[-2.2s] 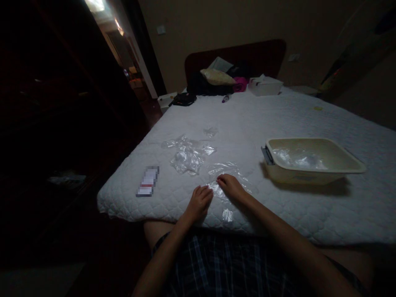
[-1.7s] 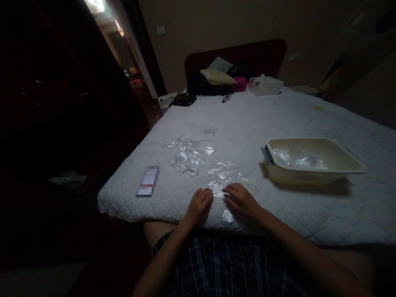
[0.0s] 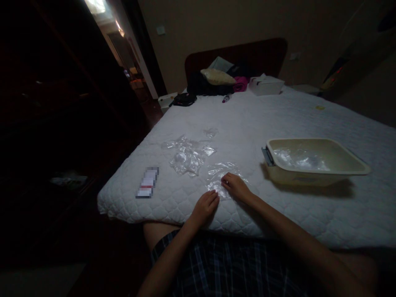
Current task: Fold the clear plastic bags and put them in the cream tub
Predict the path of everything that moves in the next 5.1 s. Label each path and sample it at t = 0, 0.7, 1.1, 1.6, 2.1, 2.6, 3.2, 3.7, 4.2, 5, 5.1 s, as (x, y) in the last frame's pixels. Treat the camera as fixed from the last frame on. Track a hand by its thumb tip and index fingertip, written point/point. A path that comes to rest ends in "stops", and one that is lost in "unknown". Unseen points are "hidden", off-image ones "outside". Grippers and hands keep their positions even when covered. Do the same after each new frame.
clear plastic bag: (221, 180) (221, 179) (224, 180) (229, 182) stops
left hand: (216, 204)/(221, 198) (216, 204)/(221, 200) (217, 204)/(221, 199) (224, 207)/(229, 202) stops
right hand: (223, 183)/(222, 183) (223, 181)/(220, 181) (233, 181)/(229, 179) (251, 212)/(245, 210) (247, 209)/(240, 206) (246, 209)/(239, 203) (244, 209)/(237, 205) (245, 211)/(236, 205) (248, 217)/(238, 208) (244, 204)/(238, 201) (241, 197)/(236, 194)

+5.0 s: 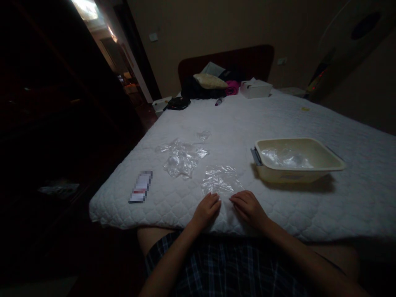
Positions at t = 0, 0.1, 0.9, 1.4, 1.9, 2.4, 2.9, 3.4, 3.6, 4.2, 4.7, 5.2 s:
left hand: (218, 208)/(222, 203) (218, 208)/(222, 203) (218, 207)/(223, 200) (218, 207)/(223, 201) (219, 207)/(223, 202) (218, 207)/(223, 200) (217, 208)/(222, 203) (217, 208)/(222, 203) (216, 208)/(223, 203) (226, 209)/(231, 204) stops
right hand: (235, 204)/(229, 201) (232, 197)/(228, 194) (224, 189)/(224, 190) (223, 189)/(221, 189) (222, 188)/(220, 188) (217, 187)/(211, 187) (216, 182)/(214, 181) (234, 176)/(233, 175) (248, 189)/(244, 184) (249, 193)/(245, 192) (232, 179)/(230, 177) (229, 182)/(226, 182)

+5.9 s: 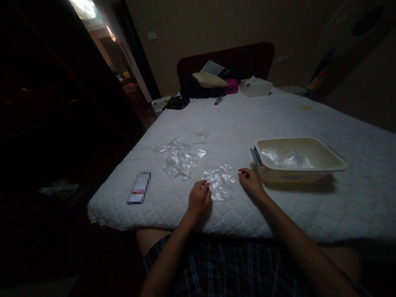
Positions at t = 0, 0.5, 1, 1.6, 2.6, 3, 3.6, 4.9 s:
clear plastic bag: (222, 181) (218, 183) stops
left hand: (209, 192)/(212, 185) (203, 176)/(203, 177) (206, 175)/(204, 175) (206, 176)/(204, 175) (201, 176)/(200, 173) (197, 185)/(196, 188) (201, 183)/(199, 188) (205, 187)/(202, 185)
right hand: (239, 174)/(237, 172) (235, 174)/(235, 176) (232, 174)/(232, 173) (234, 177)/(233, 175) (238, 175)/(236, 174) (235, 184)/(237, 192) (232, 184)/(234, 186) (230, 179)/(231, 183)

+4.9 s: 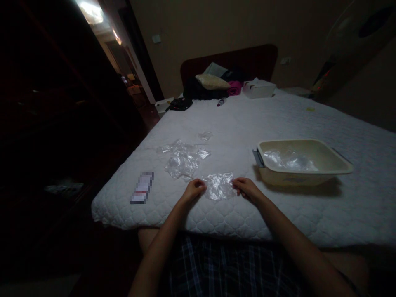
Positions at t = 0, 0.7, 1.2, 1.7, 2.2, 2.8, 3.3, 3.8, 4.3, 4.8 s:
clear plastic bag: (219, 186) (219, 186) (219, 188) (219, 192) (217, 192) (216, 192) (215, 192) (220, 193) (219, 191) (221, 197)
left hand: (207, 187)/(204, 186) (206, 188)/(204, 184) (206, 189)/(204, 187) (203, 191)/(204, 188) (200, 193)/(203, 186) (207, 209)/(213, 200) (204, 200)/(208, 192) (206, 206)/(211, 197) (205, 208)/(209, 197) (212, 211)/(218, 205)
right hand: (232, 180)/(233, 184) (232, 183)/(233, 180) (233, 186)/(232, 183) (240, 191)/(233, 191) (237, 194)/(232, 193) (225, 199)/(221, 185) (222, 207)/(220, 190) (232, 194)/(228, 185) (226, 201)/(221, 198) (231, 195)/(226, 195)

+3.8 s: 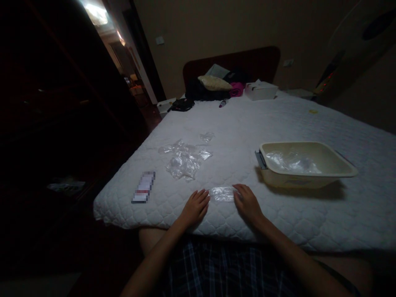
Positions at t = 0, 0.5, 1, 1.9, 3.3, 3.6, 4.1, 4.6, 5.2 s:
clear plastic bag: (221, 194) (221, 191) (222, 197) (221, 189) (217, 183) (216, 185) (217, 187) (219, 189) (228, 191)
left hand: (207, 206)/(212, 198) (206, 208)/(210, 197) (213, 211)/(219, 206) (217, 200)/(218, 198) (215, 188)/(214, 194) (210, 192)/(213, 186) (212, 195)/(216, 188) (213, 196)/(218, 192) (224, 190)/(220, 191)
right hand: (233, 195)/(229, 186) (227, 202)/(222, 199) (232, 195)/(227, 196) (229, 196)/(227, 194) (223, 194)/(216, 186) (221, 195)/(216, 186) (223, 197)/(218, 184) (226, 193)/(221, 189) (237, 183)/(232, 183)

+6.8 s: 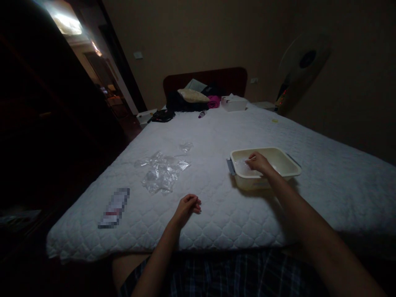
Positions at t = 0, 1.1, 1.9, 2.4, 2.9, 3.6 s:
clear plastic bag: hidden hidden hidden (155, 179) (186, 191) (198, 190)
left hand: (197, 197)/(197, 199) (196, 198)/(197, 200) (176, 192)/(177, 190) (161, 179)/(163, 179) (175, 181)/(177, 181) (183, 188)/(186, 186)
right hand: (246, 161)/(248, 159) (240, 164)/(236, 161) (200, 190)/(197, 185) (200, 190)/(197, 186) (205, 186)/(203, 184) (205, 187)/(205, 187)

